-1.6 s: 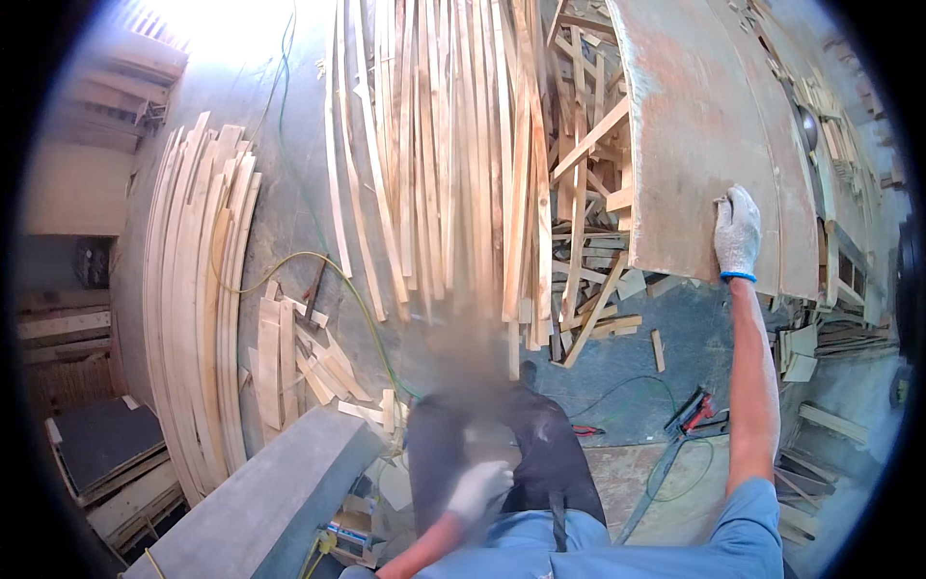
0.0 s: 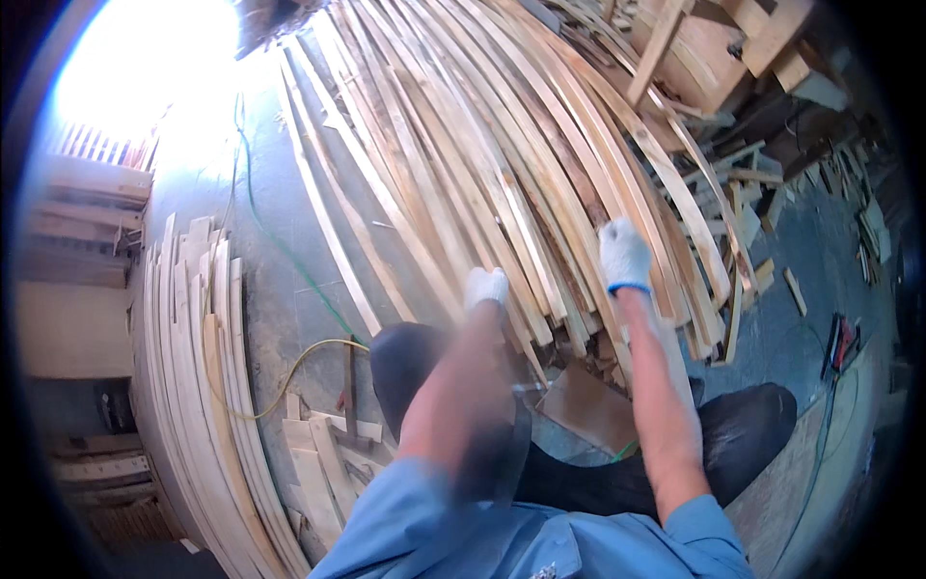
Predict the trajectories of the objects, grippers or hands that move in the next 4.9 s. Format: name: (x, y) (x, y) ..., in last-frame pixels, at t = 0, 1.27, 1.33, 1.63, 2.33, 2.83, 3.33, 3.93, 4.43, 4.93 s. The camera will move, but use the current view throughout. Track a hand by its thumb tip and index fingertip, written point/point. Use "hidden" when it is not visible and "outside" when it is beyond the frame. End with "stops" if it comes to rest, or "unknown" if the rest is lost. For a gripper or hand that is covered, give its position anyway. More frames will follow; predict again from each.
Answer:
long pale cracked wooden slat: (485, 152) (473, 130) (467, 132) (461, 123) (469, 141) (458, 160) (482, 115) (467, 110) (444, 118) (491, 145)
short broken piece of pale wood: hidden hidden hidden hidden hidden hidden (527, 229) (534, 313) (727, 248) hidden
left hand: (508, 275)/(500, 277) (513, 240)/(511, 237) (503, 224)/(509, 221) (480, 200)/(503, 197) (506, 210)/(511, 212) (505, 215)/(510, 226) (503, 187)/(532, 193) (500, 178)/(513, 180) (486, 183)/(484, 189) (542, 203)/(551, 210)
right hand: (615, 232)/(620, 242) (542, 313)/(551, 314) (541, 311)/(548, 314) (546, 312)/(547, 320) (497, 310)/(525, 280) (501, 310)/(527, 302) (525, 305)/(547, 297) (541, 407)/(543, 406) (742, 323)/(763, 302) (517, 358)/(541, 353)

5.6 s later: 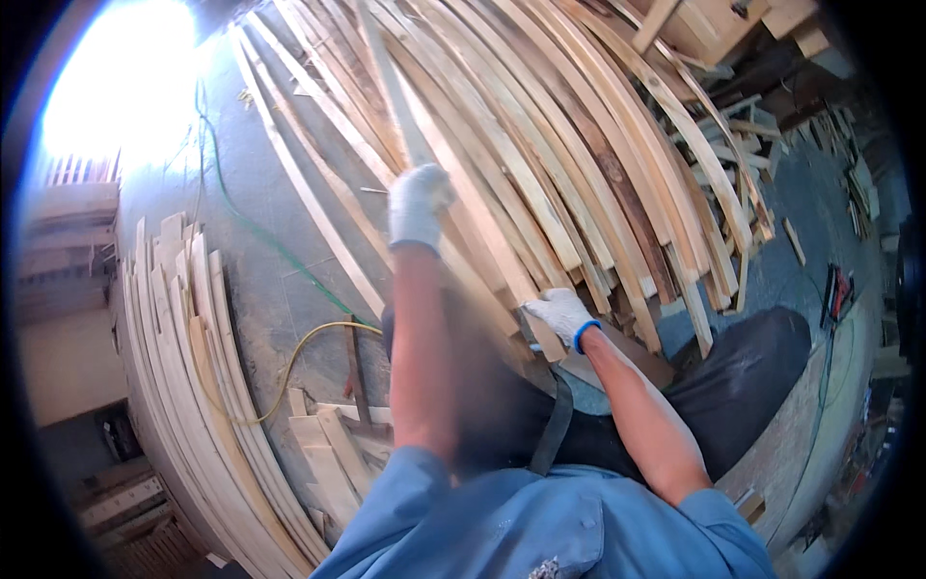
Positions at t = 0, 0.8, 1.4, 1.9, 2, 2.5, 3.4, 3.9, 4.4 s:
shorter pinkish slat with bark edge and tapered tip: (477, 210) (561, 160) (480, 193) (457, 73) (468, 91) (441, 211) (458, 162) (471, 162) (452, 181)
long orange-toned wooden plank: hidden hidden hidden hidden hidden (561, 82) (589, 79) (602, 82) (600, 94)
left hand: (433, 165)/(440, 166) (526, 166)/(527, 171) (439, 119)/(443, 126) (441, 108)/(423, 89) (426, 133)/(414, 114) (347, 228)/(345, 213) (501, 172)/(512, 166) (461, 158)/(485, 163) (439, 157)/(465, 166)
right hand: (523, 305)/(537, 311) (605, 280)/(622, 300) (558, 294)/(567, 289) (737, 206)/(730, 164) (771, 194)/(770, 136) (714, 184)/(722, 146) (656, 202)/(684, 200) (657, 202)/(680, 202) (656, 189)/(662, 197)

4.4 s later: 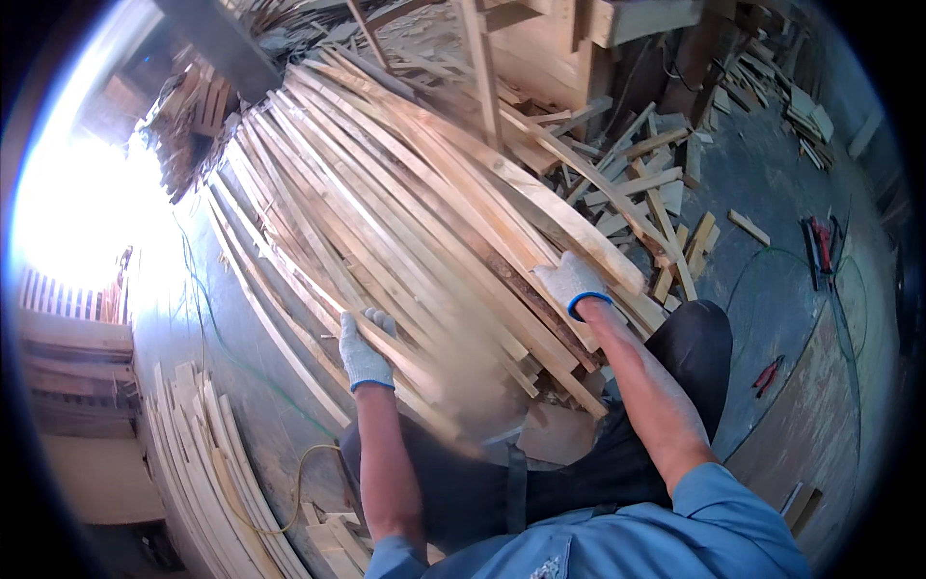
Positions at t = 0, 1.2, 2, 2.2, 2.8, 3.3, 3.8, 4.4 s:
shorter pinkish slat with bark edge and tapered tip: (362, 326) (410, 256) (391, 252) (394, 252) (393, 266) (393, 256) (407, 267) (413, 272)
long thin bark-edged strip: (579, 164) (579, 164) (579, 164) (579, 164) (579, 164) (571, 142) (616, 182) (611, 124)
long orange-toned wooden plank: (477, 195) (489, 216) stops
left hand: (342, 312)/(365, 312) (456, 282)/(443, 289) (459, 285)/(455, 291) (451, 284)/(449, 292) (451, 298)/(444, 303) (454, 290)/(447, 296) (451, 286)/(442, 295) (448, 282)/(433, 291)
right hand: (540, 269)/(559, 269) (541, 105)/(542, 109) (527, 92)/(524, 94) (529, 92)/(533, 96) (515, 101)/(526, 101) (534, 131)/(541, 122) (619, 183)/(629, 193) (594, 119)/(598, 114)

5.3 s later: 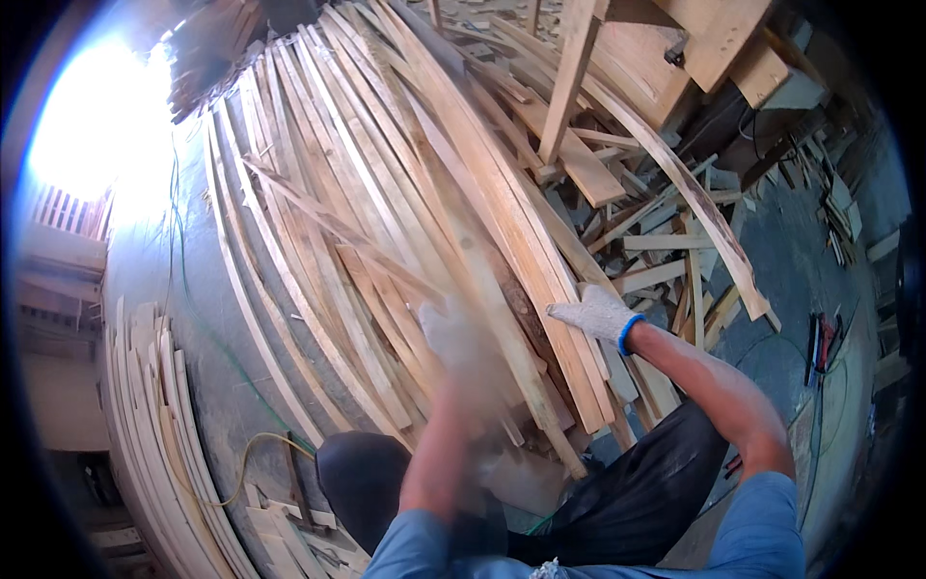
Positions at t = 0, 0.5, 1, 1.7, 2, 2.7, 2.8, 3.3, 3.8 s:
shorter pinkish slat with bark edge and tapered tip: (398, 271) (382, 275) (384, 282) (359, 327) (324, 354) (315, 357) stops
long orange-toned wooden plank: (514, 217) (522, 238) (522, 238) hidden hidden hidden hidden hidden hidden
long pale smooth wooden slat: (538, 224) (554, 196) (529, 218) stops
long narrow wooden slat: hidden hidden hidden (436, 242) (418, 250) (396, 249) (402, 242) (409, 248) (410, 281)
long narrow wooden slat: hidden hidden hidden hidden hidden (381, 271) (388, 263) (397, 262) (396, 284)
long light tan wooden slat: hidden hidden hidden hidden hidden hidden (442, 224) (442, 224) (421, 231)
left hand: (453, 295)/(444, 303) (455, 295)/(449, 303) (451, 294)/(441, 301) (414, 330)/(420, 330) (384, 369)/(375, 371) (434, 344)/(439, 347) (433, 338)/(436, 341) (418, 341)/(421, 343) (422, 336)/(425, 335)
right hand: (549, 311)/(578, 304) (598, 282)/(621, 281) (506, 367)/(511, 363) (491, 353)/(508, 342) (472, 359)/(500, 363) (450, 371)/(475, 373) (448, 373)/(474, 372) (461, 360)/(465, 367) (473, 343)/(482, 341)

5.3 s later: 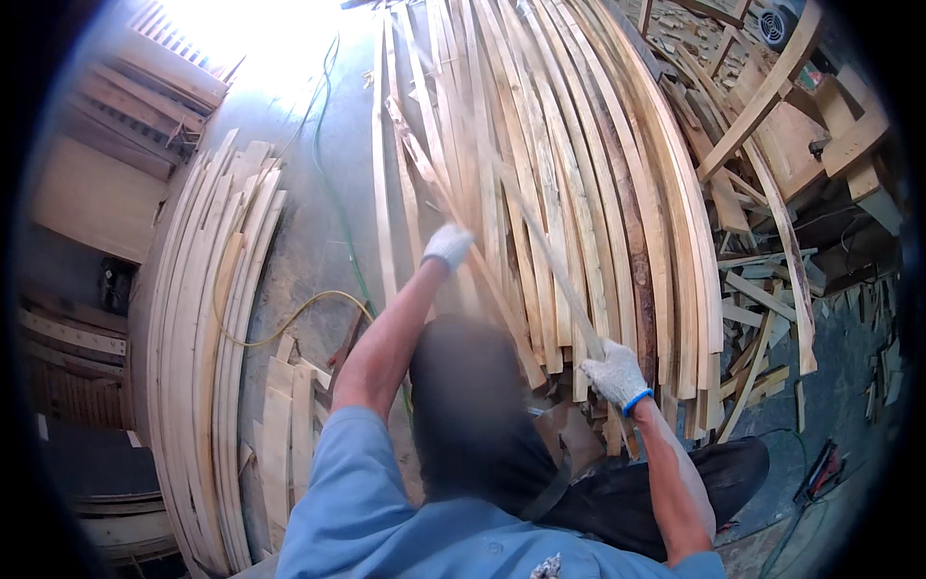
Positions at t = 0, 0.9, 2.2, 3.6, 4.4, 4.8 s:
shorter pinkish slat with bark edge and tapered tip: (460, 239) (460, 239) (505, 229) (742, 348) (760, 283) (760, 283)
thin straight greyish wooden slat: (514, 195) (473, 234) (408, 226) (429, 225) (430, 225) (401, 216)
left hand: (471, 234)/(467, 240) (458, 210)/(469, 218) (406, 185)/(403, 176) (429, 171)/(426, 172) (424, 169)/(422, 167) (401, 185)/(400, 183)
right hand: (585, 361)/(592, 347) (556, 387)/(568, 382) (522, 319)/(542, 318) outside (567, 327)/(582, 328) (541, 345)/(561, 352)

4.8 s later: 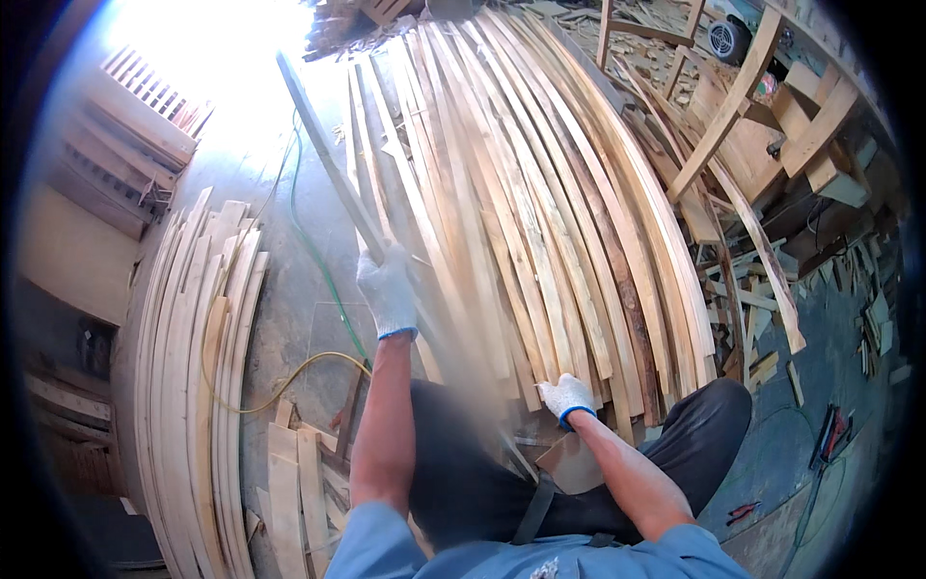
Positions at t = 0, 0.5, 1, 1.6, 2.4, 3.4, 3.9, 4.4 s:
thin straight greyish wooden slat: (398, 275) (401, 279) (402, 278) (428, 262) (442, 259) (448, 257) (459, 269) (465, 270)
long pale rough-edged wooden slat: (532, 217) (539, 225) (560, 215) (595, 239) (685, 251) (646, 212) (649, 224) (642, 238)
left hand: (395, 245)/(393, 243) (401, 243)/(400, 241) (404, 245)/(405, 244) (429, 238)/(429, 242) (446, 251)/(450, 255) (465, 243)/(467, 245) (469, 246)/(467, 250) (479, 264)/(475, 263)
right hand: (541, 381)/(559, 384) (596, 352)/(577, 365) (626, 315)/(591, 319) (608, 374)/(628, 349) (785, 497)/(788, 487) (727, 381)/(739, 366) (739, 445)/(748, 432) (718, 486)/(731, 470)

